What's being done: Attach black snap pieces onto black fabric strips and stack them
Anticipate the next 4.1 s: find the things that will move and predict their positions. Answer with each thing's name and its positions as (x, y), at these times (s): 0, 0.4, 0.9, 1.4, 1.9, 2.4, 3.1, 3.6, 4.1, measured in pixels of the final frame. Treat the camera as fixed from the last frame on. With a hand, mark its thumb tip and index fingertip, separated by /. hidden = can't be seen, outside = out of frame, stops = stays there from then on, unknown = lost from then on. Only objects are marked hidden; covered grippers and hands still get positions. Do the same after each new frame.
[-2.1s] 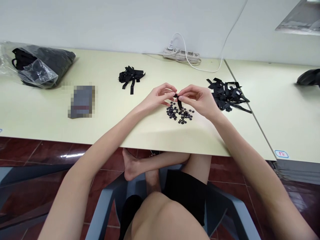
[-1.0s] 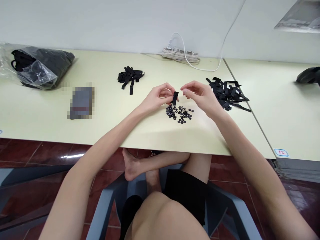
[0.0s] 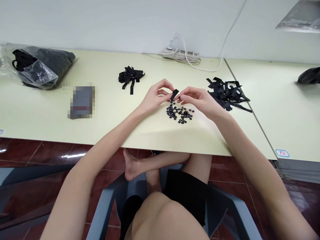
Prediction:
black fabric strip: (174, 95) (176, 94) (181, 91) (178, 94) (176, 90) (176, 96) stops
small black snap piece: (179, 99) (176, 99) (178, 96) (180, 93) (182, 91) (178, 95) hidden hidden hidden
right hand: (178, 97)/(179, 99) (177, 98)/(177, 101) (181, 94)/(181, 96) (178, 102)/(175, 106) (181, 92)/(182, 94) (177, 93)/(176, 98) stops

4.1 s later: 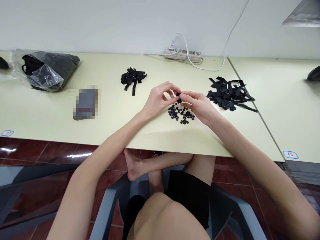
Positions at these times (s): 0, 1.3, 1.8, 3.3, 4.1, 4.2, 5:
small black snap piece: hidden hidden hidden hidden (180, 112) (180, 112) (180, 96)
right hand: (178, 94)/(177, 97) (181, 91)/(181, 97) (180, 92)/(180, 95) (179, 95)/(180, 97) (182, 114)/(182, 115) (182, 114)/(182, 115) (180, 97)/(181, 98)

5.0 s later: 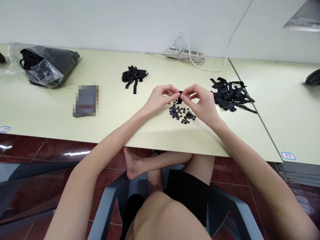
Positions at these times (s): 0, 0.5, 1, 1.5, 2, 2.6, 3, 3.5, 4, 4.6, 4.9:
black fabric strip: (180, 97) (181, 97) (181, 97) (180, 97) (180, 98) (180, 98) (179, 100) (180, 95) (181, 96) (181, 93) (183, 88)
left hand: (181, 95)/(179, 97) (182, 95)/(180, 97) (183, 95)/(181, 97) (182, 95)/(179, 98) (181, 97)/(179, 99) (181, 98)/(178, 100) (180, 98)/(178, 100) (183, 93)/(178, 95) (180, 91)/(178, 90) (181, 90)/(178, 91) (178, 84)/(176, 91)
right hand: (181, 96)/(182, 98) (182, 96)/(184, 96) stops

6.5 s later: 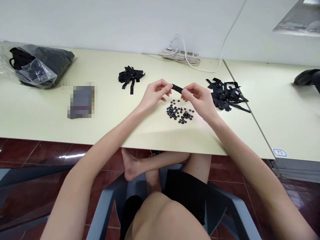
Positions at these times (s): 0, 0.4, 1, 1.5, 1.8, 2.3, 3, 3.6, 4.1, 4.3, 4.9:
black fabric strip: (178, 89) (177, 88) (177, 89) (177, 91) (174, 91) (156, 77) hidden hidden (135, 83) stops
black fabric strip: hidden hidden hidden hidden hidden hidden (213, 93) (206, 83) (178, 102) (179, 96) (171, 92)
left hand: (175, 83)/(169, 92) (173, 80)/(169, 91) (173, 81)/(171, 91) (174, 92)/(176, 91) (172, 94)/(175, 91) (156, 80)/(156, 75) (134, 71)/(141, 73) (143, 71)/(146, 78) (177, 100)/(174, 101) (173, 93)/(170, 95) (169, 89)/(165, 91)
right hand: (181, 90)/(182, 95) (181, 90)/(183, 94) (180, 90)/(183, 95) (182, 90)/(183, 96) (182, 89)/(183, 95) (196, 86)/(196, 89) (208, 96)/(209, 94) (203, 85)/(204, 85) (176, 101)/(177, 99) (181, 94)/(180, 95) (182, 94)/(180, 98)

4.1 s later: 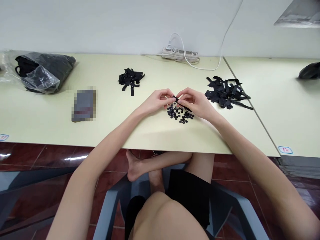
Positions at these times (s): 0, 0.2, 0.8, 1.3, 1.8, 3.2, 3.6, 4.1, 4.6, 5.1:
black fabric strip: (179, 102) (179, 96) (172, 92) (169, 94) (170, 98) (173, 102) (176, 102) (173, 106) (166, 90) (169, 103)
left hand: (177, 100)/(174, 101) (173, 93)/(170, 95) (169, 89)/(165, 91) (169, 91)/(164, 93) (169, 92)/(164, 97) (175, 101)/(172, 101) (176, 102)/(174, 103) (173, 104)/(175, 104) (163, 90)/(161, 88) (167, 99)/(167, 102)
right hand: (176, 101)/(178, 99) (181, 94)/(180, 95) (182, 94)/(180, 97) (184, 104)/(180, 107) (183, 103)/(183, 107) (176, 102)/(175, 104) (177, 100)/(175, 103) (177, 103)/(176, 105) (179, 102)/(176, 103) (178, 108)/(177, 109)

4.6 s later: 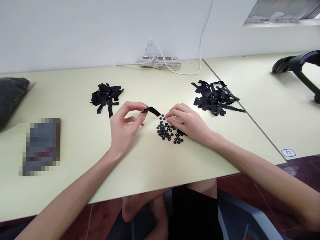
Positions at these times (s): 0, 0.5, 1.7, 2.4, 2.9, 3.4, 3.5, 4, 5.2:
black fabric strip: (151, 111) (159, 124) (163, 130) (164, 130) (165, 132) (165, 133) (166, 133) (166, 135) (162, 119)
left hand: (148, 111)/(145, 109) (155, 120)/(156, 123) (158, 125)/(161, 128) (158, 127)/(162, 128) (159, 127)/(163, 128) (160, 129)/(162, 132) (160, 129)/(160, 132) (160, 129)/(164, 129) (163, 120)/(159, 125)
right hand: (169, 118)/(167, 120) (169, 126)/(169, 126) (173, 128)/(171, 132) (165, 130)/(165, 126) (162, 127)/(163, 127) (163, 126)/(161, 125) (163, 127)/(162, 126) (163, 128)/(164, 123) (167, 122)/(164, 117)

